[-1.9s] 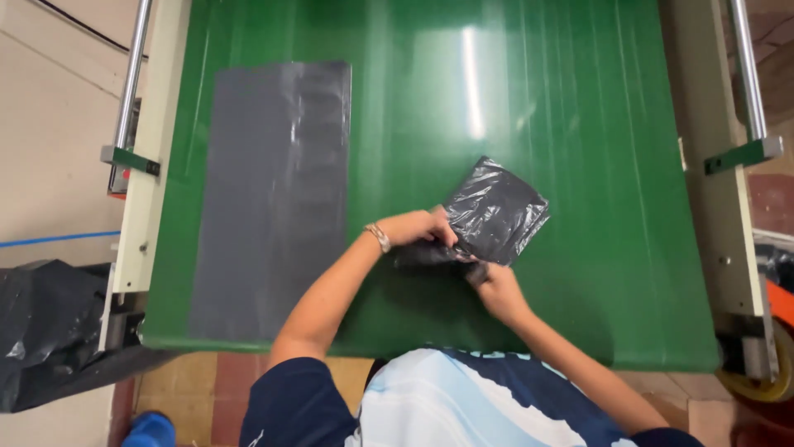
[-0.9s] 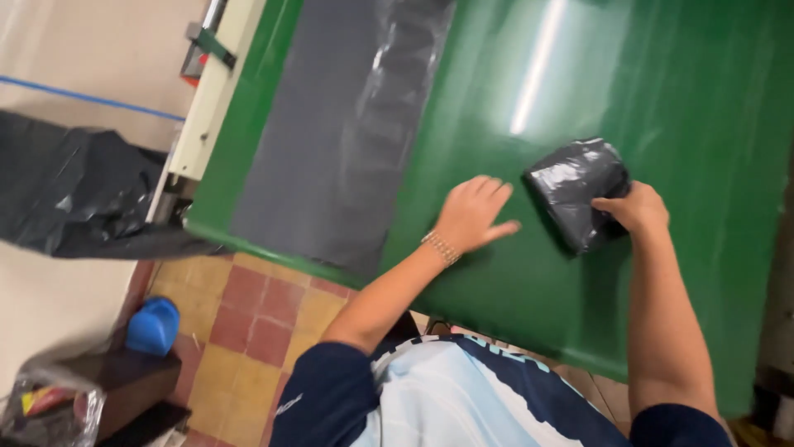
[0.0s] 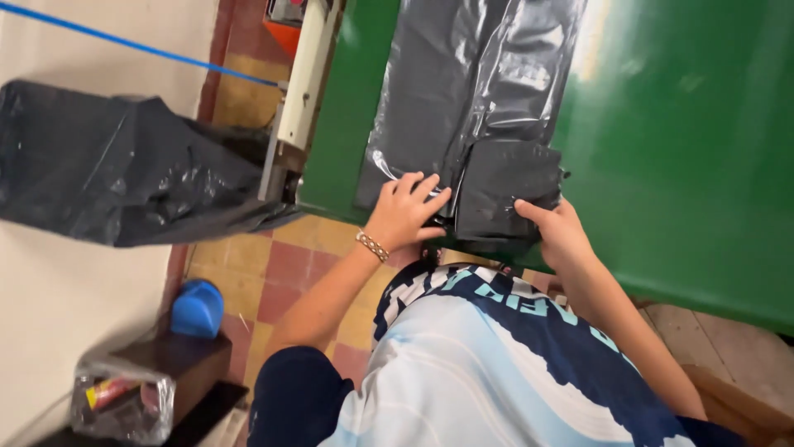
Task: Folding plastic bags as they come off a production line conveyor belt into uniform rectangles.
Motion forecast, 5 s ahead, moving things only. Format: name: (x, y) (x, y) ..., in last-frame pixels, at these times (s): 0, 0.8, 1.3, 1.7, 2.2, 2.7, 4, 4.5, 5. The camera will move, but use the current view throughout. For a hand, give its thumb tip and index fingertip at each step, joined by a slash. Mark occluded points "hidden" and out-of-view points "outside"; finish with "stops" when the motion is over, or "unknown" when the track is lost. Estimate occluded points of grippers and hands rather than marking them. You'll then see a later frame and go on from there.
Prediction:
black plastic bag: (509, 192) (527, 205) (754, 422) outside outside stops
black plastic bag: (471, 87) (492, 71) (531, 152) (571, 234) (635, 367) (648, 204) outside (656, 149) (663, 166)
left hand: (443, 235)/(448, 192) (442, 190)/(460, 180) unknown
right hand: (508, 205)/(520, 189) (555, 221)/(557, 211) outside outside (680, 365)/(770, 343) outside unknown

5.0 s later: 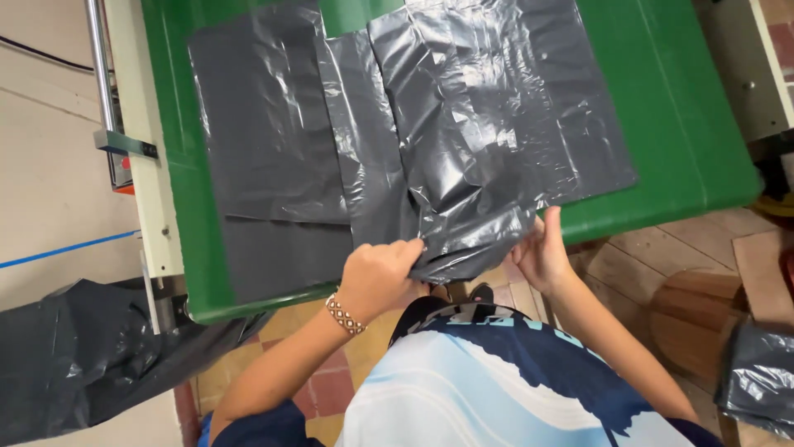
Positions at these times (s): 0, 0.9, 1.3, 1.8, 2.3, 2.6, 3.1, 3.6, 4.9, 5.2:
black plastic bag: (428, 155) (449, 157) (441, 170) (421, 109) (435, 113) (435, 108) (430, 132) (459, 145) (368, 124) (368, 124)
black plastic bag: (540, 93) (540, 93) (540, 93) (540, 93) (540, 93) (540, 93) (540, 93) (540, 93) (508, 73) (554, 71)
left hand: (414, 281)/(424, 251) (509, 176)/(497, 121) (469, 158)/(435, 118) (326, 79)/(383, 104) (365, 99)/(357, 98) (404, 88)/(393, 81) (339, 97)/(349, 100) (418, 185)/(417, 179) (514, 228)/(499, 181) (505, 208)/(517, 200)
right hand: (545, 208)/(509, 207) (522, 268)/(552, 234) (512, 283)/(515, 275) (504, 65)/(491, 81) (466, 42)/(472, 3) (464, 44)/(472, 24) (478, 143)/(468, 130) (416, 196)/(410, 161) (610, 166)/(632, 155) (658, 183)/(684, 146)

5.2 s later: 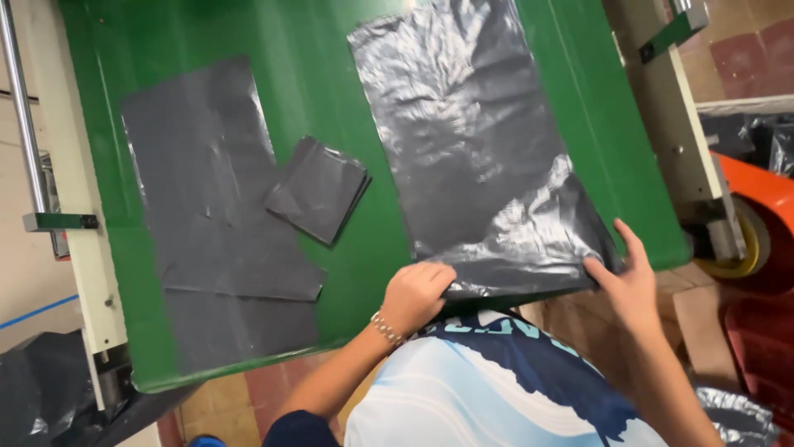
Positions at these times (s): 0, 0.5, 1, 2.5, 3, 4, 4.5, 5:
black plastic bag: (318, 190) (318, 190) (318, 190) (318, 190) (318, 190) (399, 216) (408, 211) (408, 211)
black plastic bag: (478, 149) (463, 100) (460, 83) (521, 132) (384, 158) (408, 202) stops
black plastic bag: (217, 211) (217, 211) (217, 211) (217, 211) (217, 211) (234, 230) (194, 272) (209, 257)
left hand: (440, 281)/(451, 272) (400, 41)/(386, 45) (393, 46)/(427, 72) (501, 111)/(476, 107) (359, 151)/(342, 127) (215, 234)/(225, 229) (194, 364)/(195, 358) (200, 364)/(203, 349)
right hand: (587, 257)/(611, 220) (524, 3)/(540, 12) (502, 17)/outside (532, 148)/(528, 147) (396, 150)/(393, 123) (335, 260)/(336, 216) (277, 333)/(251, 288) (281, 352)/(269, 326)

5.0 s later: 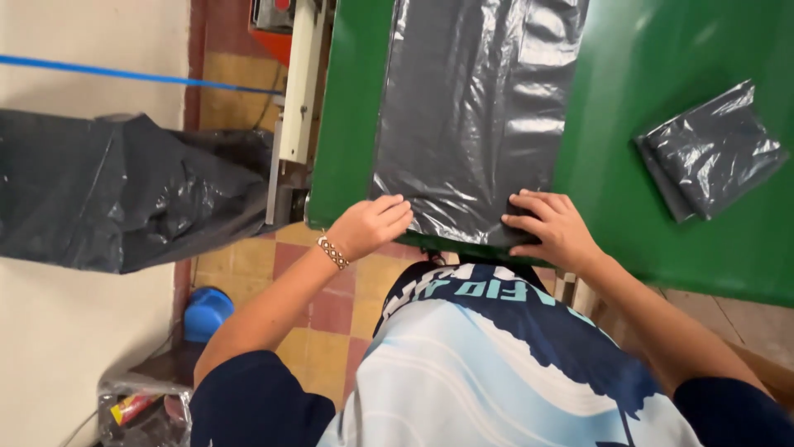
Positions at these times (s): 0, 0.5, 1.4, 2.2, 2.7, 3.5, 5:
black plastic bag: (697, 164) (697, 164) (697, 164) (697, 164) (685, 190) (624, 376) hidden
black plastic bag: (715, 149) (715, 149) (715, 149) (715, 149) (709, 182) (656, 388) outside
black plastic bag: (478, 112) (499, 0) outside (508, 72) (549, 142) (588, 307) (584, 218)
left hand: (410, 225)/(413, 211) outside outside (480, 57)/(483, 88) (516, 129)/(511, 111) (550, 304)/(555, 291) (556, 228)/(544, 208)
right hand: (508, 249)/(506, 217) outside outside (486, 135)/(477, 109) (726, 184)/(749, 205) (672, 370)/(651, 366) (645, 202)/(631, 186)

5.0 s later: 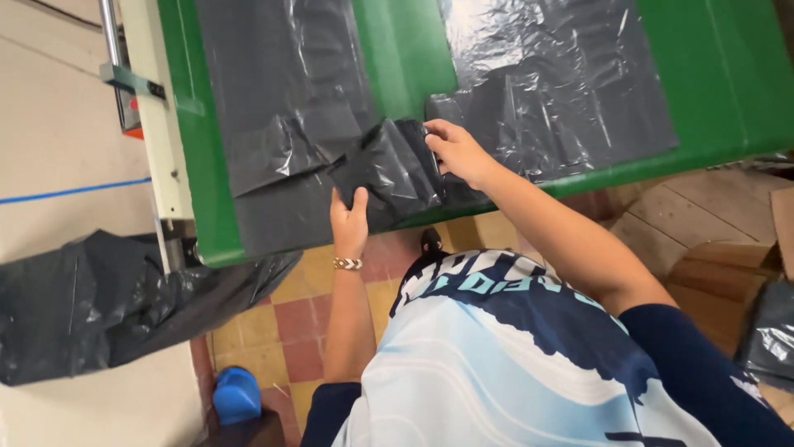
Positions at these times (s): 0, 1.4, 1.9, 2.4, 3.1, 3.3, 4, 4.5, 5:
black plastic bag: (772, 335) (772, 335) (772, 335) (772, 335) (772, 335) (772, 335) (772, 335) (772, 335) (751, 309)
black plastic bag: (391, 171) (479, 152) (488, 143) (607, 263) outside outside (791, 426) outside outside
left hand: (361, 188)/(351, 176) (447, 154)/(426, 140) (479, 182)/(483, 166) (636, 267)/(651, 271) outside outside outside outside outside/(791, 289)
right hand: (428, 138)/(420, 129) (511, 161)/(532, 135) (519, 159)/(526, 167) (646, 254)/(618, 228) outside outside outside outside outside

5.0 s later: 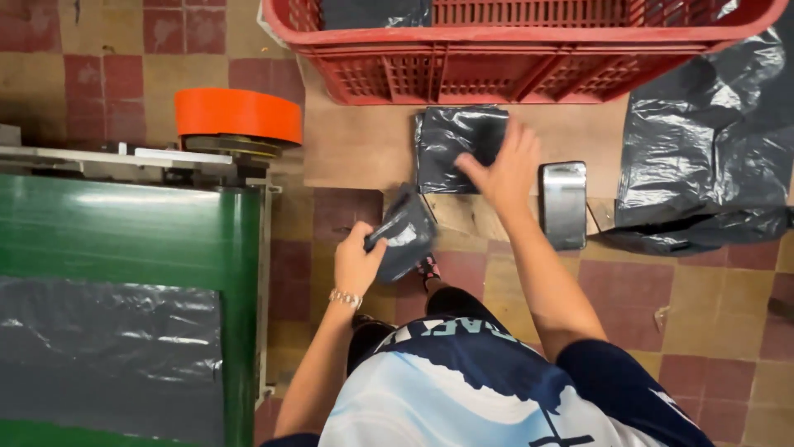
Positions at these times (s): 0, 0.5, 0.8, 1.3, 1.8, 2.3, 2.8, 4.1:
black plastic bag: (105, 354) (105, 354) (105, 354) (94, 373) (60, 411) (86, 333) (84, 340) (103, 345)
left hand: (385, 241)/(374, 234) (372, 283)/(343, 246) (242, 401)/(176, 409) (224, 433)/(173, 440) outside outside outside/(25, 396) (55, 437)/(48, 430)
right hand: (460, 157)/(513, 116) (538, 135)/(581, 112) (429, 185)/(433, 169) (195, 326)/(212, 300) (117, 371)/(100, 334) outside (4, 314)/outside (106, 354)/(106, 349)

